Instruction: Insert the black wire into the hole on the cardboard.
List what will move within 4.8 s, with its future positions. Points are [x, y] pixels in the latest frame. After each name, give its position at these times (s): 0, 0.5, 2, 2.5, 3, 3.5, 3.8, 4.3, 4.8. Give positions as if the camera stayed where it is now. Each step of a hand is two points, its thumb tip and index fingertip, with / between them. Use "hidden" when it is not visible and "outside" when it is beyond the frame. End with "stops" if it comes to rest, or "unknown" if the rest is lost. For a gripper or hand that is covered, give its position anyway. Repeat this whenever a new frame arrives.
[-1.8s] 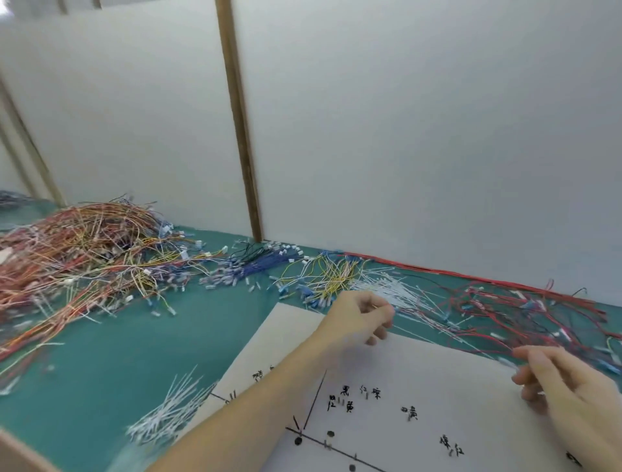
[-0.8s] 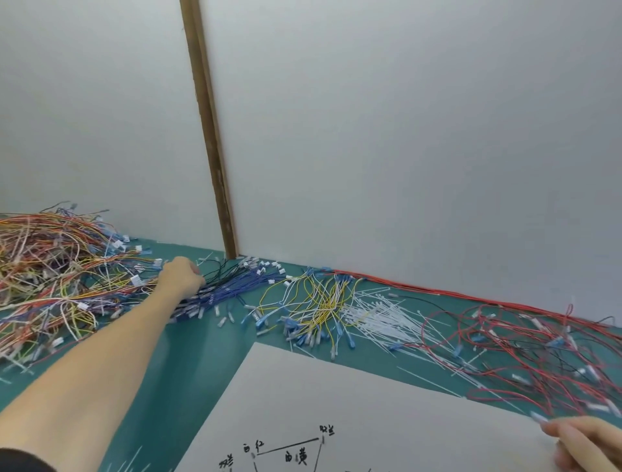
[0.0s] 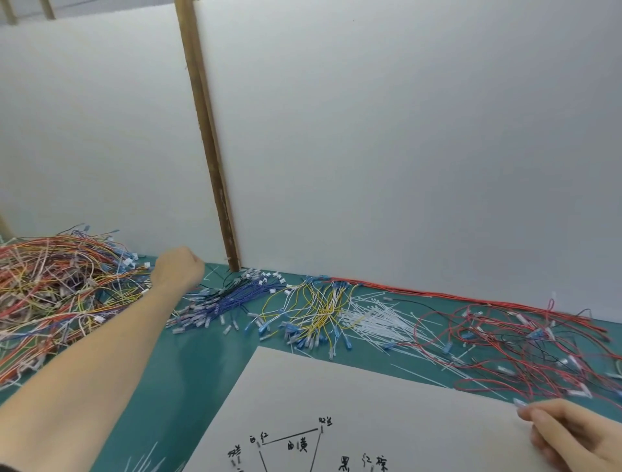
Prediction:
black wire: [206, 273] [192, 235] outside outside outside outside outside outside outside
left hand: [189, 260]/[193, 272] [173, 245]/[182, 249] [357, 464]/[358, 455] [344, 461]/[353, 449] [339, 456]/[351, 466] [347, 459]/[356, 464] [348, 462]/[356, 463] [336, 435]/[347, 438] unknown
right hand: [526, 434]/[517, 442] [533, 425]/[518, 417] outside outside outside outside outside outside unknown

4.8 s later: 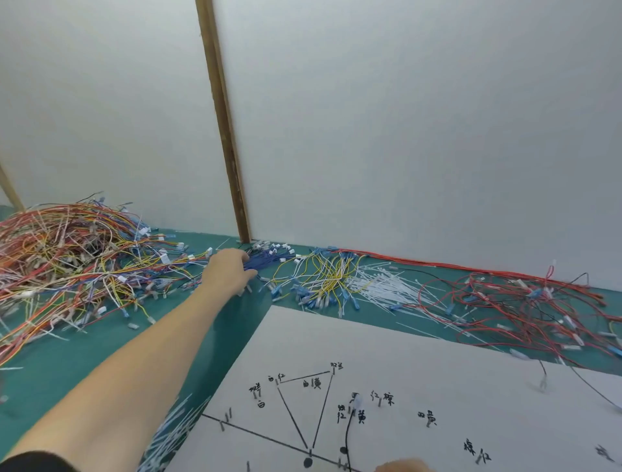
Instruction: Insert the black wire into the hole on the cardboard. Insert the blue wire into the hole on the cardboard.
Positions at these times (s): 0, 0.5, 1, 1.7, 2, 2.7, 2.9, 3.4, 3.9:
blue double wire with white connector: hidden hidden hidden outside outside outside outside [356, 469] [341, 443]

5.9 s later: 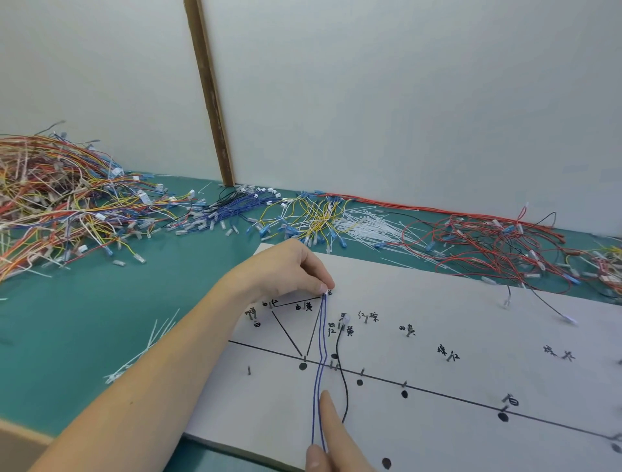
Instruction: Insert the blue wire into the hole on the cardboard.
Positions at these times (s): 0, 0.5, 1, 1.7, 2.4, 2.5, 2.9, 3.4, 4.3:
blue double wire with white connector: hidden hidden [309, 364] [290, 354] [286, 350] [286, 348] [283, 349] [281, 352] [318, 315]

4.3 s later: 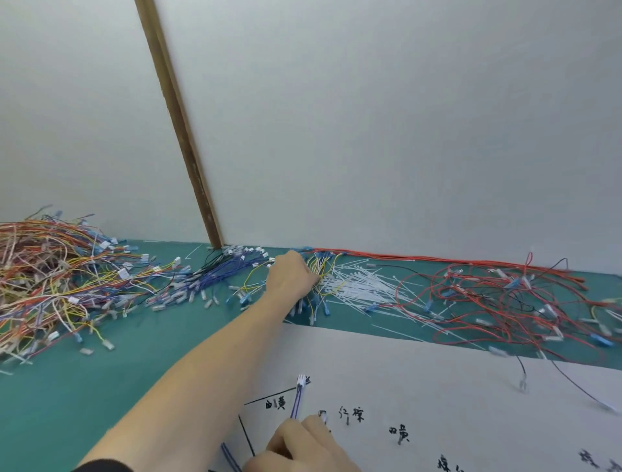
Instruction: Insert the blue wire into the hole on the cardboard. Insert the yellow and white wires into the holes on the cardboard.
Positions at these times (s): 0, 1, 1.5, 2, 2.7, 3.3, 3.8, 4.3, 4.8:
blue double wire with white connector: [294, 414] outside stops
left hand: [315, 278]/[306, 282] outside unknown
right hand: outside [297, 400]/[276, 385] unknown

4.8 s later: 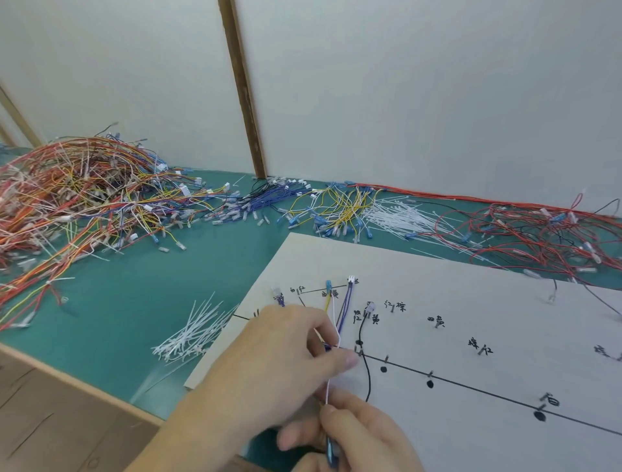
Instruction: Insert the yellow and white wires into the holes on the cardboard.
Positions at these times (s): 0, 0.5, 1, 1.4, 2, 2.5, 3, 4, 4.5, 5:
yellow and white wire pair: [329, 365] [328, 354] [334, 354] [340, 347] [338, 350] [340, 349] [339, 349] [338, 348] [318, 336] [315, 328]
left hand: [358, 353]/[338, 345] [318, 344]/[336, 339] [293, 348]/[337, 340] [287, 350]/[340, 340] [275, 368]/[334, 353] [279, 371]/[339, 352] [275, 383]/[338, 361] [288, 359]/[341, 349] [297, 320]/[314, 326] [271, 293]/[284, 286]
right hand: [316, 416]/[286, 404] [320, 437]/[310, 395] [401, 385]/[373, 370] [404, 316]/[400, 328] [406, 330]/[408, 346] [359, 306]/[363, 302] [366, 305]/[364, 304] [369, 303]/[371, 312] [325, 328]/[315, 333] [320, 326]/[303, 330]

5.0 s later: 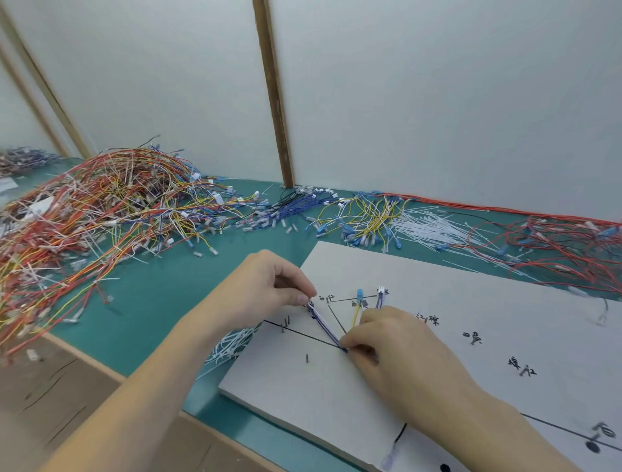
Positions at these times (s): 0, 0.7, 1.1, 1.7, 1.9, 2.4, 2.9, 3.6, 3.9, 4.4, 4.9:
yellow and white wire pair: [346, 338] [348, 333] [347, 338] [298, 314] [294, 311] [297, 302] [296, 305] stops
left hand: [301, 300]/[315, 294] [285, 289]/[295, 291] [295, 298]/[304, 296] [290, 307]/[296, 298] [291, 301]/[294, 293] [283, 299]/[290, 293] [288, 300]/[293, 296] [293, 296]/[292, 288] [290, 295]/[295, 289] [296, 301]/[300, 293] [291, 297]/[291, 290]
right hand: [351, 336]/[334, 339] [348, 335]/[334, 341] [350, 338]/[339, 344] [303, 312]/[294, 313] [301, 308]/[296, 314] [303, 301]/[300, 310] [304, 306]/[300, 315] [299, 308]/[303, 314] [308, 311]/[303, 318] [304, 310]/[310, 308] [307, 310]/[306, 320]

